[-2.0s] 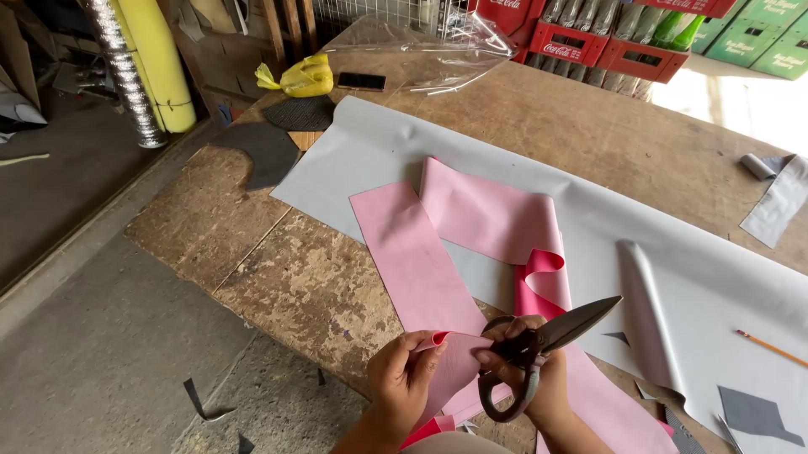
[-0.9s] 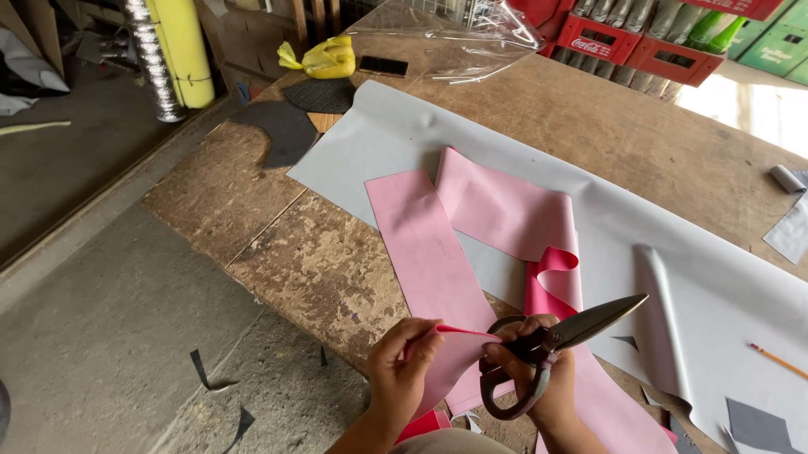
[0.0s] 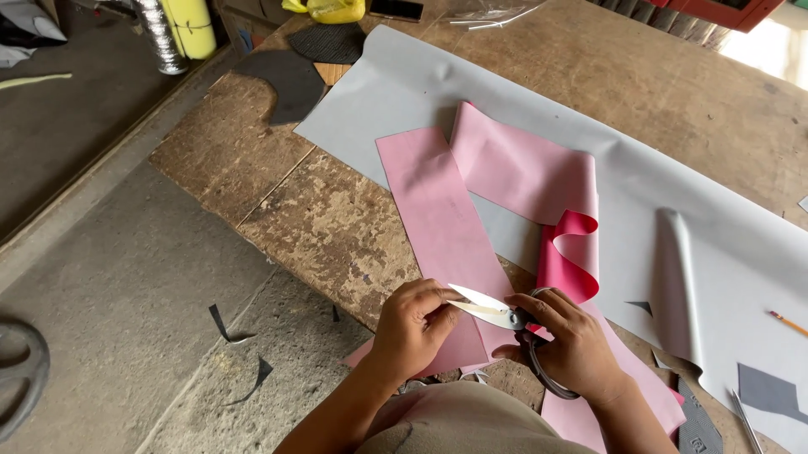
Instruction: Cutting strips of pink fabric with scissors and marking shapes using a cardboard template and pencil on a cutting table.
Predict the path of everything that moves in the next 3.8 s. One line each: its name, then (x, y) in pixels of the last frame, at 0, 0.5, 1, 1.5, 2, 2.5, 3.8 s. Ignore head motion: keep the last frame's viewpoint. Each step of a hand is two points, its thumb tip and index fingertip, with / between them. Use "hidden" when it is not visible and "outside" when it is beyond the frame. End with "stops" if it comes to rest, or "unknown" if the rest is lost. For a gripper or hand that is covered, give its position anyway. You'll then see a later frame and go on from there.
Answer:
large scissors: (518, 322) (560, 326) (611, 378) (608, 384) (688, 336) (597, 320) (565, 312)
short pink fabric strip: (457, 343) (368, 256) (368, 167) (342, 174) stops
short pink fabric strip: (442, 227) (442, 227) (442, 227) (513, 243) (649, 396) outside (463, 369)
left hand: (457, 307)/(462, 295) (342, 125)/(344, 127) (476, 323)/(499, 285) (495, 336)/(501, 321) (516, 311)/(538, 291) (516, 362)/(510, 302) (454, 294)/(451, 298)
right hand: (494, 357)/(510, 303) (531, 333)/(557, 314) (582, 383)/(612, 369) (573, 391)/(608, 366) (635, 333)/(682, 323) (548, 312)/(566, 290) (497, 318)/(541, 291)

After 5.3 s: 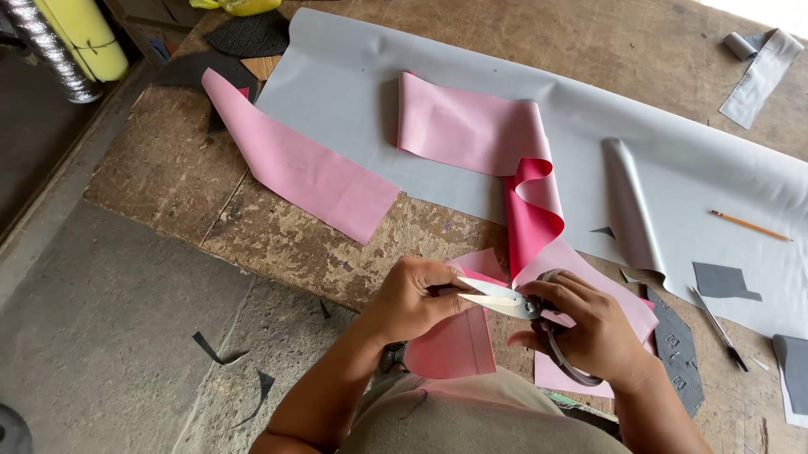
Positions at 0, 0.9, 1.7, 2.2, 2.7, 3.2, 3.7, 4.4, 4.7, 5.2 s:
large scissors: (530, 306) (515, 299) (477, 260) (521, 259) (542, 257) (568, 259) (577, 268) (522, 294) (466, 297) (494, 290)
short pink fabric strip: (457, 330) (466, 366) (434, 230) (446, 266) (446, 282) (454, 295) (461, 292) (438, 287) (418, 267) (425, 275)
left hand: (474, 302)/(484, 284) (490, 363)/(489, 358) (428, 251)/(387, 193) (443, 268)/(411, 194) (447, 268)/(416, 240) (440, 271)/(443, 257) (452, 274)/(439, 256) (402, 236)/(406, 238) (383, 224)/(384, 231) (399, 228)/(397, 237)
right hand: (511, 342)/(524, 291) (493, 266)/(472, 307) (435, 277)/(446, 254) (462, 266)/(479, 249) (467, 272)/(510, 248) (490, 268)/(541, 248) (508, 270)/(558, 256) (484, 299)/(506, 256) (429, 294)/(463, 257) (457, 285)/(465, 284)

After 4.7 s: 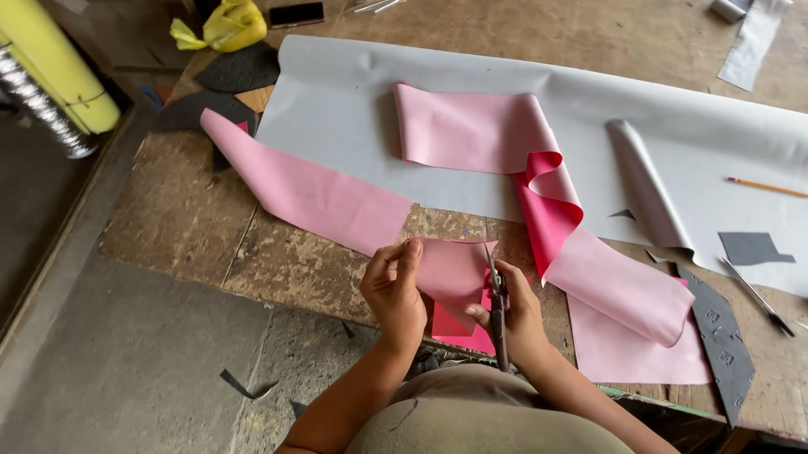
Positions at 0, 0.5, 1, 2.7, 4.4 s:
large scissors: (497, 300) (524, 289) (549, 300) (693, 322) (693, 322)
short pink fabric strip: (454, 280) (464, 287) (481, 327) (382, 242) (436, 266)
left hand: (417, 243)/(419, 250) (435, 245)/(434, 254) (499, 297)/(498, 287) (419, 348)/(415, 354) (338, 224)/(324, 221)
right hand: (468, 305)/(496, 262) (498, 293)/(503, 290) (534, 327)/(546, 285) outside unknown

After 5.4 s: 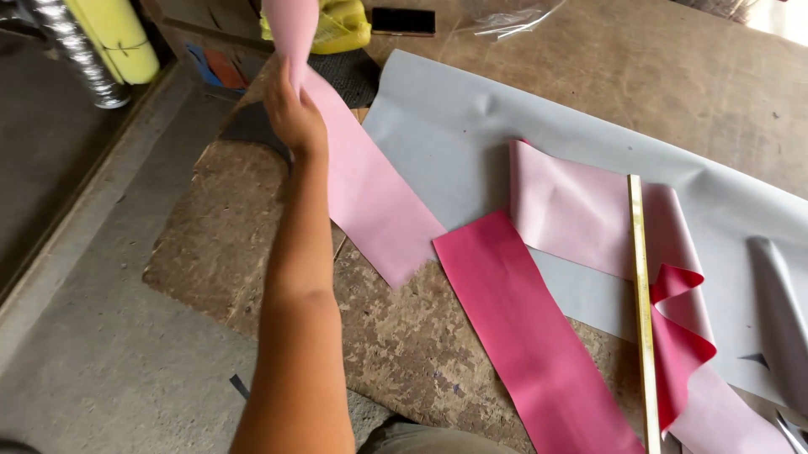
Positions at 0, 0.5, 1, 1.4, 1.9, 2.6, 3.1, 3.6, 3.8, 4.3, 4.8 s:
short pink fabric strip: (347, 164) (358, 188) stops
short pink fabric strip: (530, 340) (532, 362) (499, 360) (455, 370) (470, 363) (454, 360) (467, 374) stops
long pink fabric strip: (679, 303) (679, 303) (679, 303) (679, 303) (679, 303) (679, 303) (679, 303) (729, 340) (691, 305) stops
long yellow ruler: hidden (636, 425) (621, 410) (631, 398) (526, 434) (615, 421) (627, 415) (756, 413) (721, 393) outside (562, 452)
orange pencil: hidden outside outside (642, 410) (562, 444) (630, 428) hidden hidden hidden (592, 445) outside
left hand: (299, 87)/(282, 58) (467, 252)/(456, 229) (402, 263)/(388, 264) (301, 318)/(288, 301) (346, 327)/(318, 308) (423, 366)/(402, 326) (427, 372)/(405, 330) (429, 384)/(406, 344) (403, 371)/(382, 344) (387, 341)/(367, 320) (393, 342)/(361, 319)

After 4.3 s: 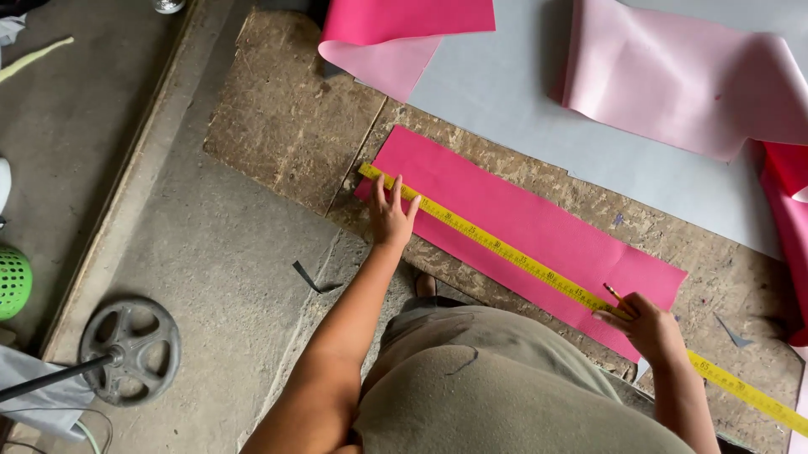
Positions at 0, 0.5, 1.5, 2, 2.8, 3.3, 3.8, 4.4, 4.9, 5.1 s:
long yellow ruler: (581, 296) (582, 292) (602, 284) (514, 255) (432, 214) (508, 252) (464, 236) (502, 248) (434, 217) (503, 251)
orange pencil: (619, 298) (650, 317) (743, 348) (473, 189) (394, 164) (630, 300) (374, 157) (461, 210) (545, 261) (589, 287)
left hand: (418, 196)/(399, 175) (424, 196)/(393, 173) (432, 205)/(397, 176) stops
right hand: (599, 318)/(629, 317) (610, 330)/(633, 299) (722, 356)/(745, 338) (450, 190)/(448, 183) (375, 171)/(379, 173) (590, 290)/(589, 295) (377, 177)/(389, 178) (602, 302)/(600, 303) (398, 186)/(408, 187) (555, 267)/(554, 272)

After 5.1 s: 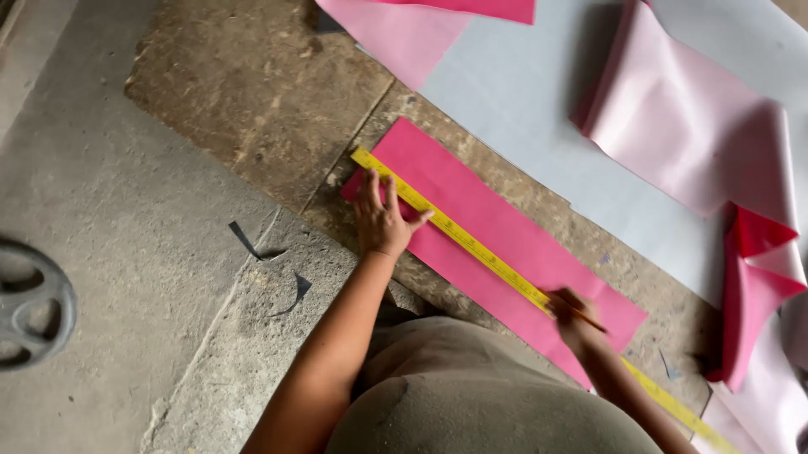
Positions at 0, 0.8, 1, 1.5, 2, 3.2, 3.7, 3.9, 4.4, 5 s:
short pink fabric strip: (417, 28) (417, 28) (417, 28) (417, 28) (417, 28) outside (433, 4) (430, 19) outside (457, 20)
short pink fabric strip: (492, 246) (490, 245) (501, 250) (541, 193) (538, 210) (520, 227) stops
long yellow ruler: (537, 298) (703, 320) (685, 315) (683, 335) stops
orange pencil: (578, 314) (732, 352) (715, 328) (613, 327) (633, 385) (555, 315) (536, 326) (541, 321) (535, 314) (534, 336)
left hand: (433, 211)/(391, 175) (389, 193)/(364, 162) (400, 185)/(396, 165) (545, 162)/(551, 107) (526, 369)/(561, 350) outside outside outside outside outside
right hand: (548, 288)/(545, 292) (739, 334)/(735, 336) (697, 310)/(726, 313) (605, 317)/(622, 312) (620, 365)/(624, 365) (541, 306)/(555, 297) (526, 315)/(549, 315) (534, 315)/(557, 311) (528, 309)/(546, 305) (540, 333)/(545, 329)

